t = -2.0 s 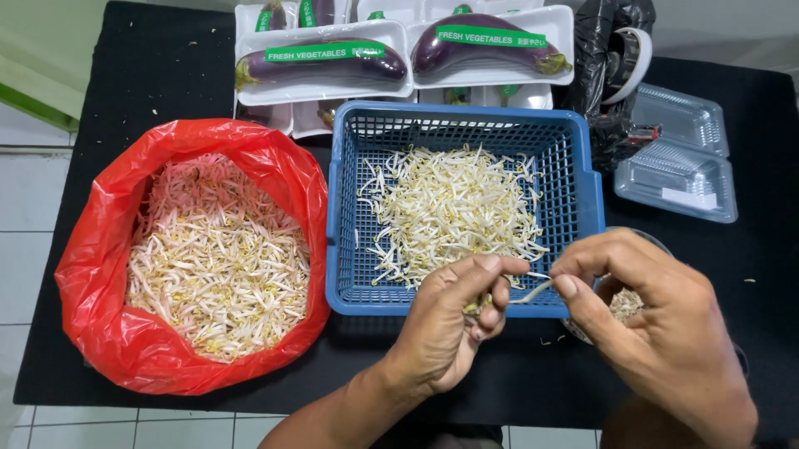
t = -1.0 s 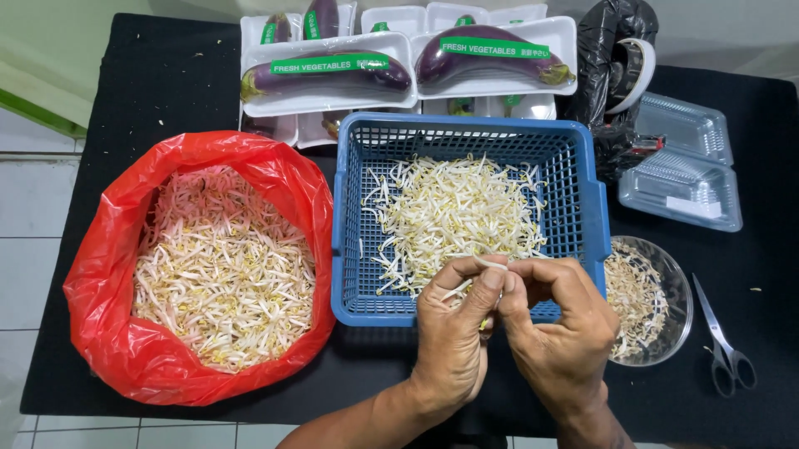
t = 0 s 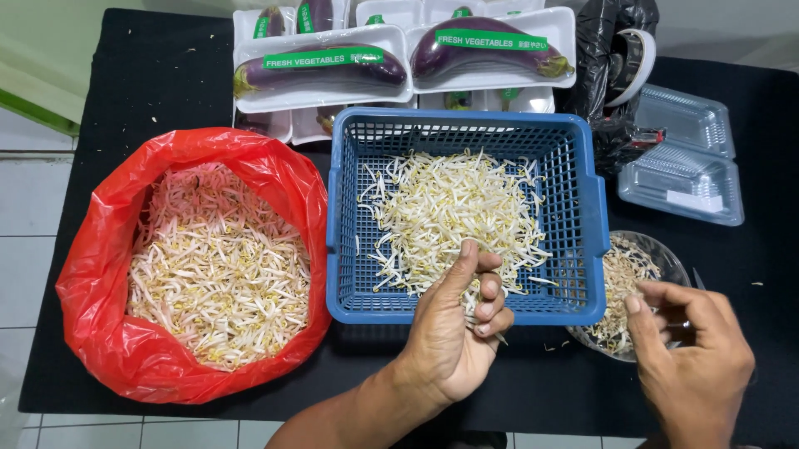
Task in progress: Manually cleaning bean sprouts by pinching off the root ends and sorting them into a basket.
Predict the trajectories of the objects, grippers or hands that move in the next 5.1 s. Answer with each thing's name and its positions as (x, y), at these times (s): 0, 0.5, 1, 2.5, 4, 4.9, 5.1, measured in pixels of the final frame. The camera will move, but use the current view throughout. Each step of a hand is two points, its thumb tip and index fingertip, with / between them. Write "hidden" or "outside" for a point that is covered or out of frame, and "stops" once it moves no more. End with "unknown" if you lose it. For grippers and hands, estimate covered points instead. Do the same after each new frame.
handful of bean sprouts: (473, 299) (469, 291) (468, 306) (473, 301) (464, 289) (477, 301) (488, 312)
left hand: (468, 244)/(492, 262) (454, 239)/(498, 238) (475, 258)/(500, 250) (470, 248)/(514, 258) (431, 242)/(499, 237) (514, 278)/(522, 282) (532, 293)/(519, 308)
right hand: (631, 298)/(644, 285) (501, 345)/(513, 316) (536, 297)/(537, 303) (645, 299)/(659, 289) (522, 306)/(522, 293) (543, 284)/(537, 268) (544, 290)/(527, 265)

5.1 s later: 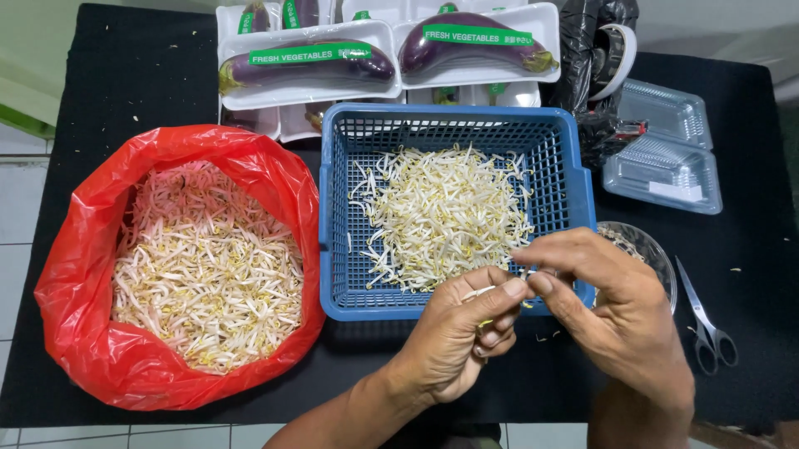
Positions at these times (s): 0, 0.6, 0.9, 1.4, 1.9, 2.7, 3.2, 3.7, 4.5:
handful of bean sprouts: (481, 306) (472, 290) (471, 292) (466, 297) (477, 296) (465, 290) (464, 292) (469, 298) (469, 290)
single bean sprout: hidden hidden hidden hidden hidden hidden (493, 304) (508, 282) (487, 262)
left hand: (523, 285)/(511, 301) (514, 277)/(504, 276) (510, 276)/(507, 277) (462, 246)/(505, 259) (463, 241)/(526, 240) (450, 243)/(500, 233) (464, 250)/(497, 243) (474, 258)/(504, 248) (505, 272)/(503, 278)
right hand: (535, 281)/(518, 257) (523, 276)/(527, 282) (520, 283)/(523, 288) (606, 270)/(601, 281) (573, 296)/(572, 286) (502, 307)/(507, 303) (518, 298)/(522, 315) (537, 281)/(543, 294) (521, 280)/(521, 283)

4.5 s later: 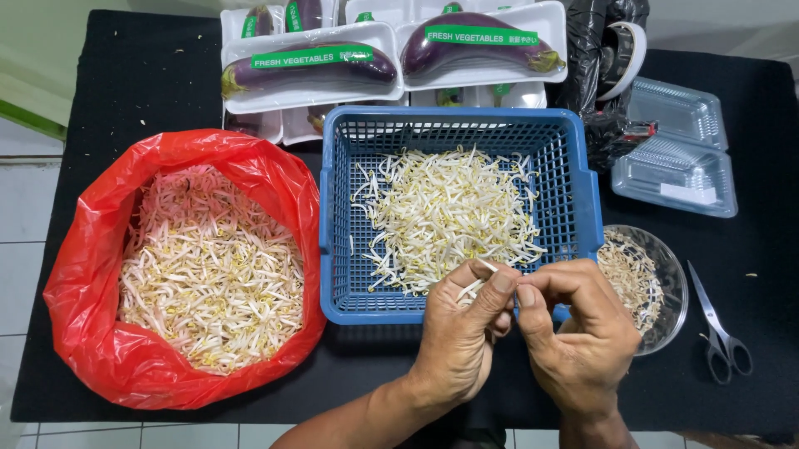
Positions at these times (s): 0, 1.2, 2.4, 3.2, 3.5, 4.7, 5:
handful of bean sprouts: (471, 293) (480, 297) (477, 297) (487, 294) (492, 308) (488, 301) (492, 300)
left hand: (508, 276)/(506, 282) (461, 248)/(519, 238) (512, 278)/(507, 277) (467, 241)/(526, 227) (456, 245)/(535, 245) (488, 258)/(525, 259) (520, 276)/(522, 264)
right hand: (523, 285)/(524, 287) (497, 301)/(502, 284) (531, 281)/(528, 285) (603, 298)/(605, 286) (513, 294)/(507, 262) (520, 280)/(522, 260) (531, 269)/(532, 265)

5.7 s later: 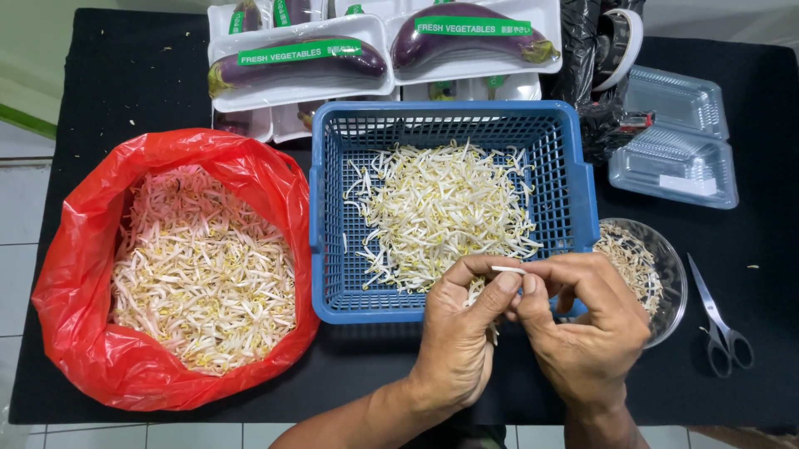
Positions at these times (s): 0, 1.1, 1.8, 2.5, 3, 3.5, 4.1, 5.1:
handful of bean sprouts: (477, 294) (486, 296) (486, 318) (482, 300) (475, 300) (480, 297) (475, 300) (469, 287)
left hand: (514, 279)/(513, 269) (452, 241)/(520, 239) (510, 276)/(514, 263) (517, 283)/(514, 276) (445, 241)/(509, 242) (441, 242)/(512, 236) (480, 261)/(509, 256) (502, 270)/(500, 260)
right hand: (528, 269)/(526, 270) (522, 333)/(503, 312) (525, 276)/(525, 265) (528, 276)/(531, 286) (628, 279)/(614, 295) (517, 345)/(494, 328) (548, 293)/(536, 287) (523, 272)/(528, 264)

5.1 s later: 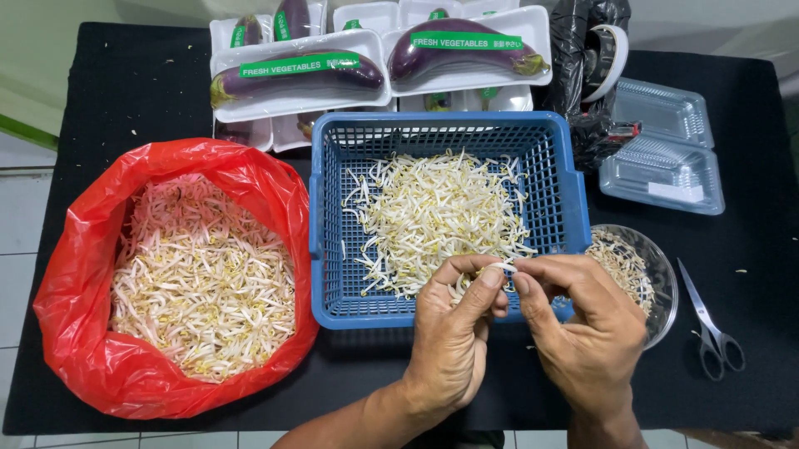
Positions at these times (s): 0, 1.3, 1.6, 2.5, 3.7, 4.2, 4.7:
handful of bean sprouts: (464, 291) (483, 298) (484, 299) (464, 289) (477, 299) (488, 302) (485, 303)
left hand: (497, 273)/(495, 264) (456, 244)/(521, 237) (458, 253)/(515, 235) (499, 275)/(496, 269) (464, 248)/(506, 252) (454, 243)/(528, 238) (469, 255)/(520, 243)
right hand: (516, 274)/(521, 267) (647, 290)/(642, 273) (507, 307)/(515, 295) (511, 282)/(511, 270) (594, 275)/(583, 287) (547, 317)/(556, 296) (523, 301)/(523, 289)

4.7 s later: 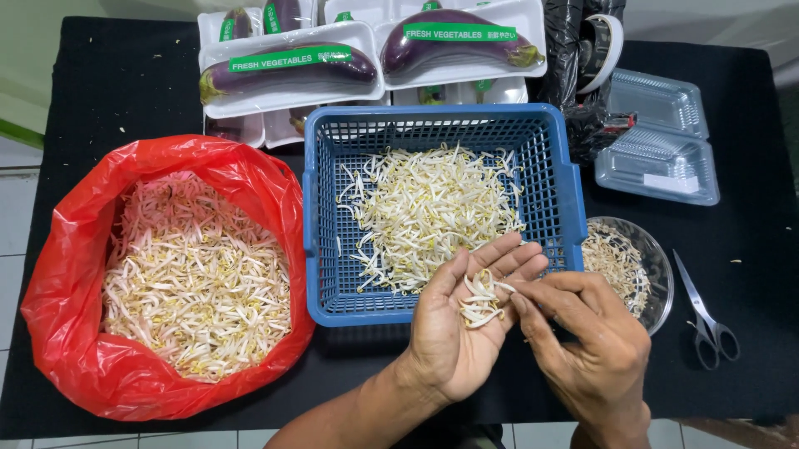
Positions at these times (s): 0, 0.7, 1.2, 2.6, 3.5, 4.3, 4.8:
handful of bean sprouts: (482, 299) (482, 296) (484, 311) (483, 316) (485, 295) (496, 299) (491, 312)
left hand: (466, 251)/(517, 238) (519, 287)/(517, 279) (491, 259)/(506, 268) (504, 271)/(521, 273) (529, 281)/(528, 271) (452, 227)/(547, 241) (457, 234)/(529, 259)
right hand: (520, 297)/(520, 285) (530, 287)/(533, 287) (566, 288)/(556, 297) (533, 272)/(539, 265) (543, 273)/(544, 279) (611, 292)/(615, 278) (503, 298)/(497, 286)

